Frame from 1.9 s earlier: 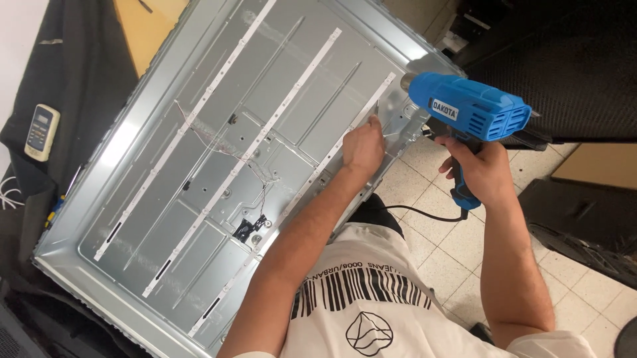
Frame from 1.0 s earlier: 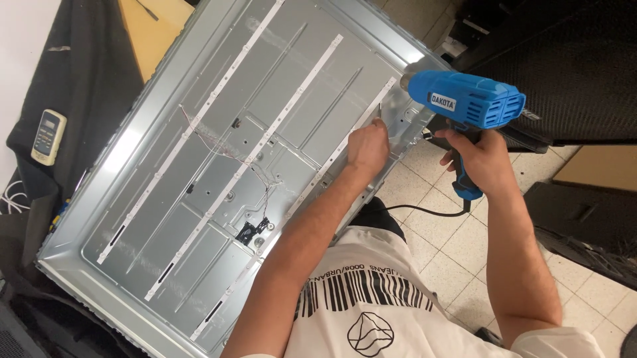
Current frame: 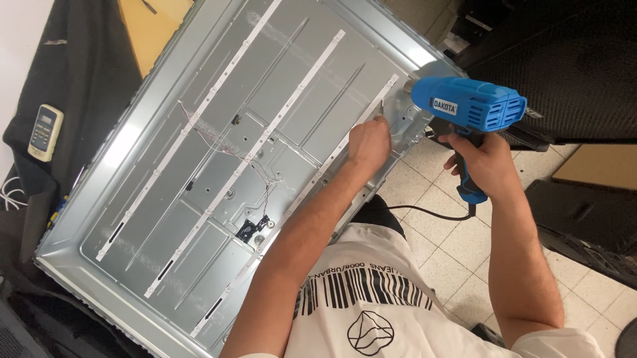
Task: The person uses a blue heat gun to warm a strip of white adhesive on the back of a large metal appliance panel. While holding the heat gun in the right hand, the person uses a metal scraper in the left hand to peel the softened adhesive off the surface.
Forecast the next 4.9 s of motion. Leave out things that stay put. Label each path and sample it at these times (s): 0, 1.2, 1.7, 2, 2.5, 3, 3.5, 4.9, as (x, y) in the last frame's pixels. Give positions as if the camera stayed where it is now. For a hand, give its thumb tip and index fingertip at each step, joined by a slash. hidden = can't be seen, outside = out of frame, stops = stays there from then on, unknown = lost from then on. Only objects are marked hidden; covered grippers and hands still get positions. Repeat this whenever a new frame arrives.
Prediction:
blue heat gun: (466, 105) (469, 103) (465, 89) (467, 97) (471, 103) stops
left hand: (380, 135)/(378, 125) (381, 131)/(382, 138) (383, 142)/(378, 124) (380, 138)/(377, 124) (388, 133)/(388, 138) (386, 129)/(387, 135) stops
right hand: (453, 137)/(451, 126) (455, 135)/(454, 124) (454, 123)/(453, 111) (455, 130)/(452, 119) (460, 135)/(456, 125) stops

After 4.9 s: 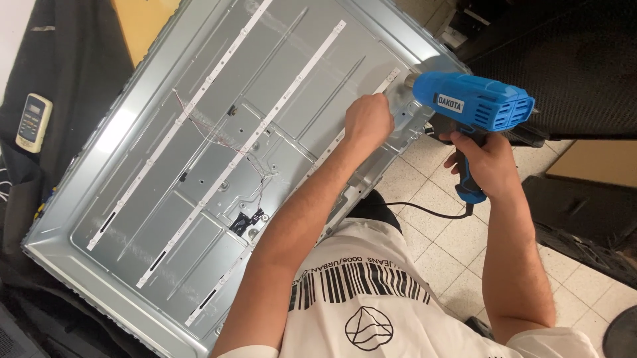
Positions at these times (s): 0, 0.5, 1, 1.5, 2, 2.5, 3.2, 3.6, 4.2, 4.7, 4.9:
blue heat gun: (471, 102) (470, 104) (471, 107) (472, 107) (475, 103) (476, 127) (442, 172) (409, 168) (285, 215) (170, 217) (161, 213)
thin metal scraper: hidden (385, 101) (385, 98) (386, 95) (387, 91) (317, 200) (298, 210) (233, 257) (196, 233) (184, 232) (188, 231)
long white adhesive strip: (294, 194) (294, 194) (294, 194) (294, 191) (295, 189) (319, 198) stops
left hand: (380, 120)/(381, 127) (381, 127)/(382, 133) (379, 125)/(381, 131) (376, 114)/(379, 122) (380, 114)/(381, 123) (321, 214)/(319, 203) (292, 218)/(295, 237) (238, 271)/(234, 260) (203, 252)/(209, 251) (196, 253)/(197, 245) (196, 250)/(199, 240)
right hand: (457, 134)/(456, 125) (456, 135)/(454, 126) (457, 139)/(455, 129) (458, 140)/(456, 131) (459, 134)/(453, 130) (455, 157)/(447, 145) (426, 204)/(421, 191) (408, 201)/(395, 190) (304, 246)/(293, 236) (193, 246)/(195, 241) (179, 238)/(194, 237)

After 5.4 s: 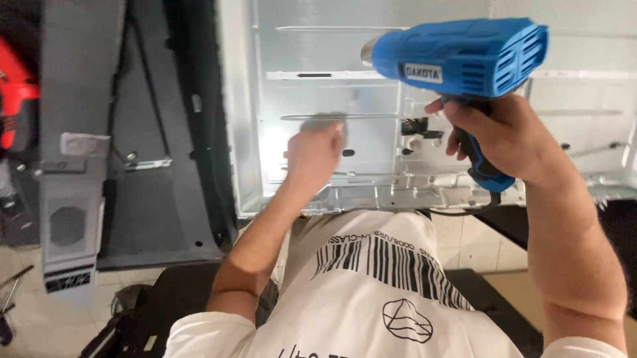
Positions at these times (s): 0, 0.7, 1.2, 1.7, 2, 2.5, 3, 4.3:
blue heat gun: (454, 62) (461, 66) (360, 60) (345, 56) (345, 56) (350, 57) (355, 56) (345, 59)
thin metal scraper: (341, 121) (373, 98) (281, 103) (271, 96) (276, 94) (266, 97) (269, 97) (271, 99)
left hand: (334, 134)/(337, 137) (367, 121)/(363, 125) (277, 126)/(279, 132) (269, 115)/(272, 130) (273, 115)/(275, 110) (263, 115)/(259, 105) (262, 113)/(261, 109) (272, 116)/(269, 113)
right hand: (449, 105)/(437, 96) (451, 110)/(433, 114) (363, 103)/(356, 111) (351, 99)/(346, 112) (342, 98)/(356, 111) (350, 98)/(358, 111) (361, 100)/(353, 109) (345, 100)/(355, 114)

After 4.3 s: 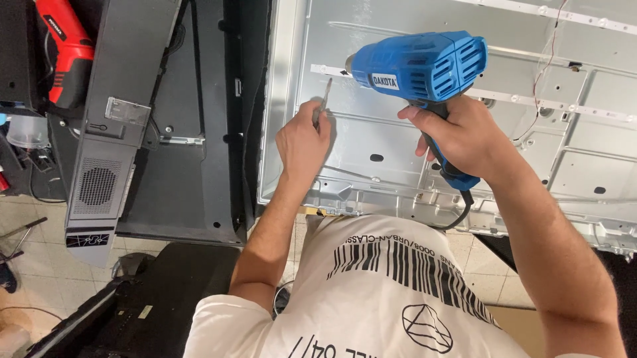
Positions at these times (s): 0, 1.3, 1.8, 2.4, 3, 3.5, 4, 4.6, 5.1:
thin metal scraper: (325, 96) (330, 86) (330, 84) (309, 78) (323, 86) (328, 85) (320, 84) (327, 87) (326, 86)
left hand: (322, 113)/(319, 110) (330, 103)/(327, 100) (327, 99)/(327, 97) (310, 100)/(308, 90) (321, 103)/(320, 97) (330, 107)/(329, 99) (312, 101)/(308, 94) (319, 103)/(317, 95) (321, 102)/(319, 94)

